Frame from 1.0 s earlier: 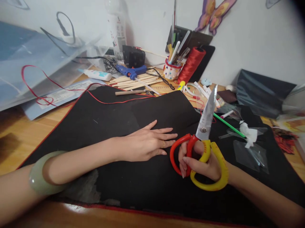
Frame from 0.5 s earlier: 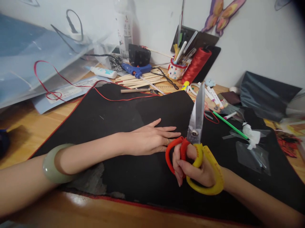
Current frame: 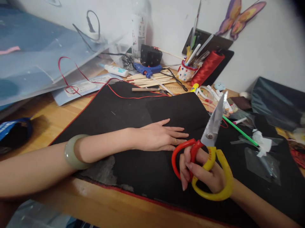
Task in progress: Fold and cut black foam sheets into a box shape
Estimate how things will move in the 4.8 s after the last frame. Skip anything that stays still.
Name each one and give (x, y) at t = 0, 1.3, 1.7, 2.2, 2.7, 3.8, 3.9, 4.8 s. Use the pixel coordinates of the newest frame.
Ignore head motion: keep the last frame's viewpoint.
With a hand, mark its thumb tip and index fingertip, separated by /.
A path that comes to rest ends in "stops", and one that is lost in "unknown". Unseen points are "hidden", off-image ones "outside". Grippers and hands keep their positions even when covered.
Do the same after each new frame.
scissors with red and yellow handles: (206, 145) (203, 144) (225, 138) (264, 131) (277, 131) (232, 135) (231, 137) (244, 140)
black foam sheet: (180, 130) (178, 129) (182, 130) (171, 126) (176, 130) (189, 151) (191, 154) (181, 139)
left hand: (177, 151)/(188, 145) (176, 153)/(188, 147) (176, 155)/(192, 145) (175, 154)/(190, 145) (167, 149)/(185, 144) unknown
right hand: (185, 162)/(190, 165) (183, 166)/(189, 168) (203, 154)/(208, 156) (235, 140)/(239, 142) (248, 136)/(245, 135) (231, 140)/(236, 137) (229, 141)/(233, 138) (221, 160)/(209, 145)

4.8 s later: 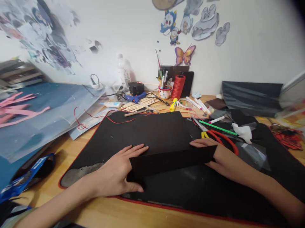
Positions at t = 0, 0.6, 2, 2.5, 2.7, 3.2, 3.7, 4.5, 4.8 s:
scissors with red and yellow handles: (211, 136) (211, 136) (246, 124) (185, 136) (187, 135) (194, 136) (210, 132) (230, 132) (224, 131)
black foam sheet: (164, 146) (163, 140) (159, 142) (154, 144) (153, 145) (155, 145) (158, 143) (158, 143) (160, 144)
left hand: (141, 185)/(151, 153) (140, 148)/(135, 136) (150, 154)/(162, 151) (149, 158)/(164, 156) (150, 159)/(165, 159) (150, 158)/(164, 159) (144, 157)/(164, 159) (135, 159)/(157, 158) (141, 163)/(154, 162)
right hand: (204, 157)/(191, 146) (191, 141)/(193, 128) (219, 134)/(223, 133) (171, 147)/(176, 154) (173, 146)/(175, 152) (178, 151)/(178, 154) (194, 143)/(195, 148) (211, 138)/(212, 140) (208, 135)/(208, 137)

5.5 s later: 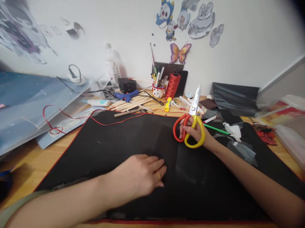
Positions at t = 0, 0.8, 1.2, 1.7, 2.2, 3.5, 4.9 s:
scissors with red and yellow handles: (192, 118) (199, 134) (201, 144) (197, 157) (193, 138) hidden (209, 139)
black foam sheet: (157, 153) (156, 152) (158, 151) (156, 152) (157, 152) (145, 166) (207, 139)
left hand: (165, 187)/(167, 169) (162, 182)/(166, 150) (162, 183)/(166, 153) (162, 183)/(165, 153) (163, 183)/(166, 154) (155, 156)/(158, 136) (160, 151)/(145, 121)
right hand: (182, 127)/(182, 124) (182, 144)/(184, 145) (182, 157)/(183, 158) (177, 171)/(180, 176) (177, 150)/(179, 153) unknown

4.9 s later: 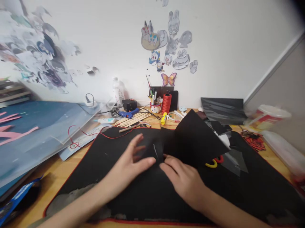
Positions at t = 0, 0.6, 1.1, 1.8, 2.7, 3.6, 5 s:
black foam sheet: (186, 144) (167, 149) (160, 166) (156, 164) (156, 147) (155, 139) (154, 139)
left hand: (151, 154)/(142, 134) (136, 145)/(145, 135) (135, 134)/(141, 123) (134, 183)/(144, 173) (141, 148)/(141, 148) (145, 160)/(144, 153) (144, 161)/(145, 153)
right hand: (170, 170)/(161, 166) (196, 184)/(185, 171) (195, 191)/(172, 179) (170, 189)/(157, 166) (153, 161)/(151, 146) (150, 158)/(147, 149) (154, 155)/(148, 149)

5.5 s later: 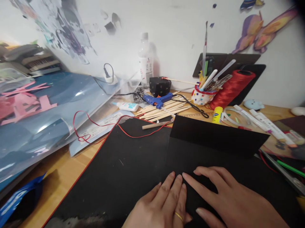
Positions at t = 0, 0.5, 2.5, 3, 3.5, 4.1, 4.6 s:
black foam sheet: (207, 163) (207, 164) hidden hidden (208, 173) (214, 174) (220, 177)

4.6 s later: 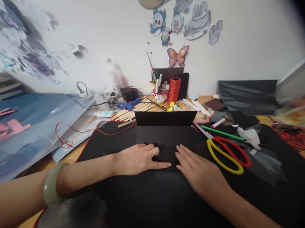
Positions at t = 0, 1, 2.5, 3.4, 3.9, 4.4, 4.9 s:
scissors with red and yellow handles: (218, 144) (218, 144) (221, 143) (188, 151) (210, 150) (237, 148) (170, 148)
black foam sheet: (166, 141) (166, 141) (166, 141) (162, 141) (163, 141) (164, 141) (158, 135)
left hand: (152, 161)/(171, 164) (150, 162)/(170, 169) (165, 154)/(176, 155) (165, 154)/(169, 150) (165, 154)/(169, 151) (165, 153)/(169, 151) (165, 154)/(170, 148)
right hand: (179, 166)/(175, 156) (198, 190)/(185, 172) (226, 153)/(226, 144) (172, 165)/(176, 167) (192, 163)/(197, 170) (219, 163)/(227, 164) (159, 168)/(160, 173)

